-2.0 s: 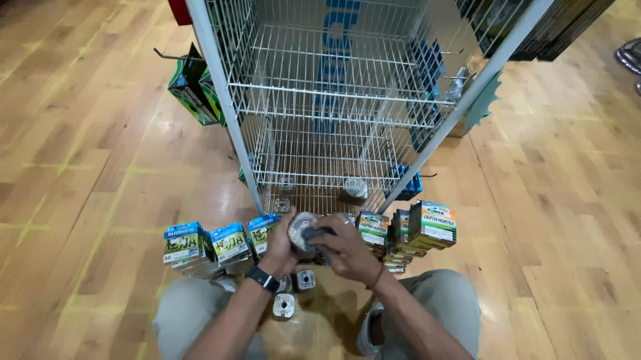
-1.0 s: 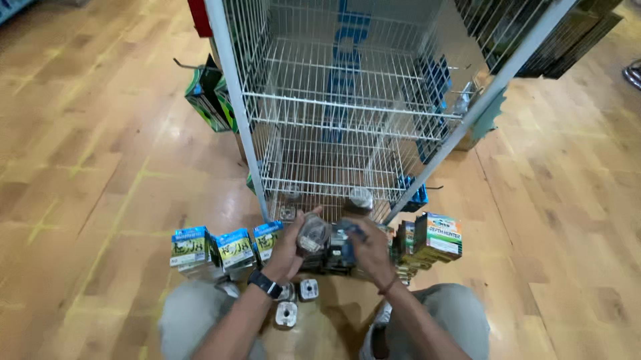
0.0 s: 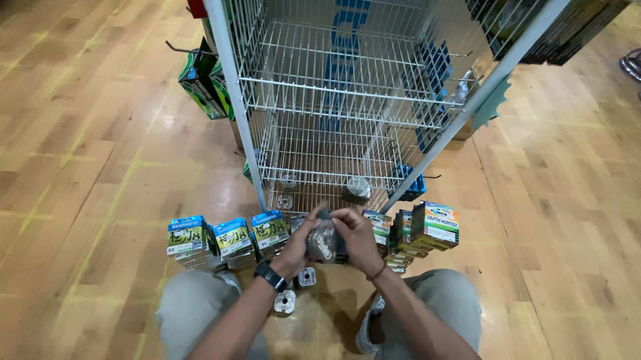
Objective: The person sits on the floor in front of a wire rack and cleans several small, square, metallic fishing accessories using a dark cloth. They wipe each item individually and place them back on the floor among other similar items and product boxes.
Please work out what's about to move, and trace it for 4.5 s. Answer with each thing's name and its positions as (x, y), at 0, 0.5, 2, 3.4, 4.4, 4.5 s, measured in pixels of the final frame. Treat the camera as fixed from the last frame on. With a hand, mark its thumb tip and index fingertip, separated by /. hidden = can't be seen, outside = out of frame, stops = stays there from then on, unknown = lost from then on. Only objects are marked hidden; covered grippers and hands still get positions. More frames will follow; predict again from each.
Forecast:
dark gray cloth: (333, 228) (301, 217) (235, 218) (281, 203) (338, 234) (342, 230)
stack of square fishing line spools: (320, 241) (327, 218) (290, 208) (278, 196) stops
stack of square spools with blue line: (306, 276) (306, 276) (306, 276) (302, 282) (328, 215) (323, 216)
left hand: (322, 219)/(325, 204) (312, 219)/(310, 217) (225, 230)/(222, 233) (272, 209)/(268, 204) (298, 201)/(323, 217) (295, 202)/(327, 213)
right hand: (332, 220)/(328, 214) (330, 221)/(337, 201) (289, 205)/(298, 204) (308, 302)/(302, 271) (324, 237)/(333, 185) (318, 238)/(330, 184)

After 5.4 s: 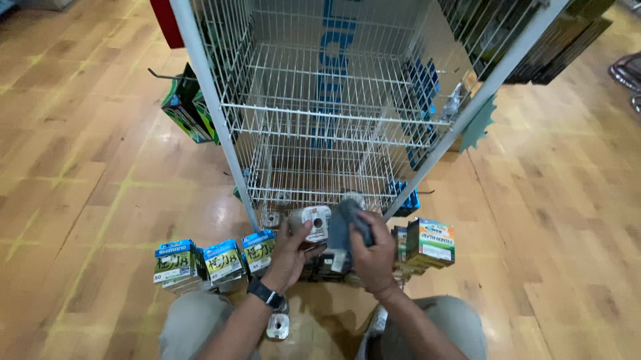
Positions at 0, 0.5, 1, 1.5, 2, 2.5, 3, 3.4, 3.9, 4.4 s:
dark gray cloth: (344, 230) (331, 230) (308, 231) (311, 226) (323, 220) (311, 235) (330, 242) (321, 229) (314, 236) (326, 221)
stack of square spools with blue line: (311, 223) (294, 218) (296, 213) (302, 218) (301, 219) (296, 216) (299, 222) (301, 222) (304, 222) (311, 232)
left hand: (310, 221)/(306, 214) (299, 198)/(284, 205) (297, 206)/(305, 213) (296, 205)/(308, 219) (290, 211)/(299, 222) (283, 206)/(290, 219) (308, 226)/(293, 214) (320, 233)/(281, 199) (316, 234)/(287, 202) (314, 238)/(299, 207)
right hand: (353, 224)/(353, 213) (332, 222)/(343, 199) (307, 232)/(297, 225) (316, 224)/(304, 220) (335, 220)/(320, 209) (312, 236)/(305, 225) (333, 221)/(329, 213) (322, 227)/(312, 222) (320, 239)/(308, 234) (331, 221)/(321, 213)

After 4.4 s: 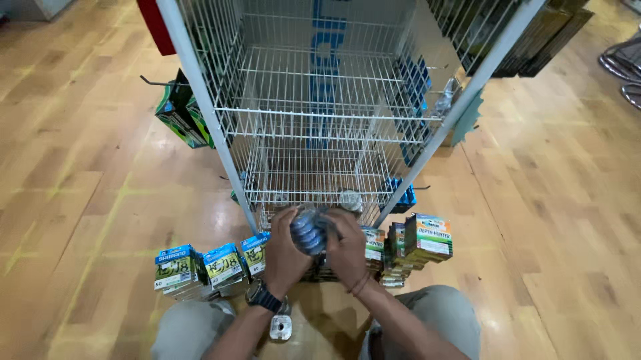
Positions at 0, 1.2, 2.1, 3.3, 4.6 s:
dark gray cloth: (324, 222) (336, 234) (314, 230) (329, 222) (328, 229)
left hand: (313, 239)/(297, 209) (324, 254)/(303, 211) (309, 246)/(299, 213) (316, 249)/(290, 213) (313, 245)/(282, 210)
right hand: (328, 221)/(318, 214) (329, 220)/(321, 215) (316, 227)/(314, 224) (325, 221)/(318, 214) (326, 228)/(315, 224)

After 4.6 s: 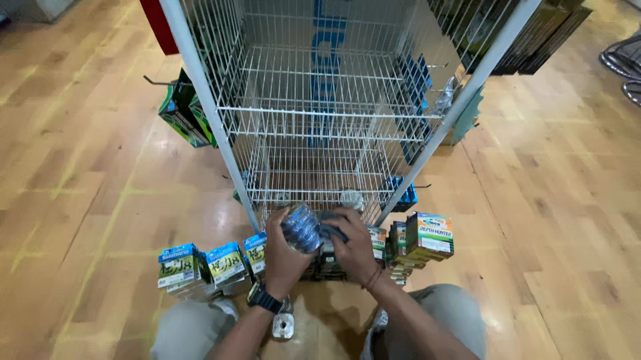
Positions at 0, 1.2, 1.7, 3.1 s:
dark gray cloth: (332, 226) (340, 226) (327, 249) (348, 248)
stack of square spools with blue line: (301, 229) (310, 231) (304, 233) (323, 239)
left hand: (317, 242)/(286, 207) (328, 248)/(296, 216) (318, 246)/(292, 215) (342, 255)/(312, 218)
right hand: (329, 225)/(319, 221) (342, 222)/(335, 207) (329, 243)/(316, 239) (349, 230)/(343, 229)

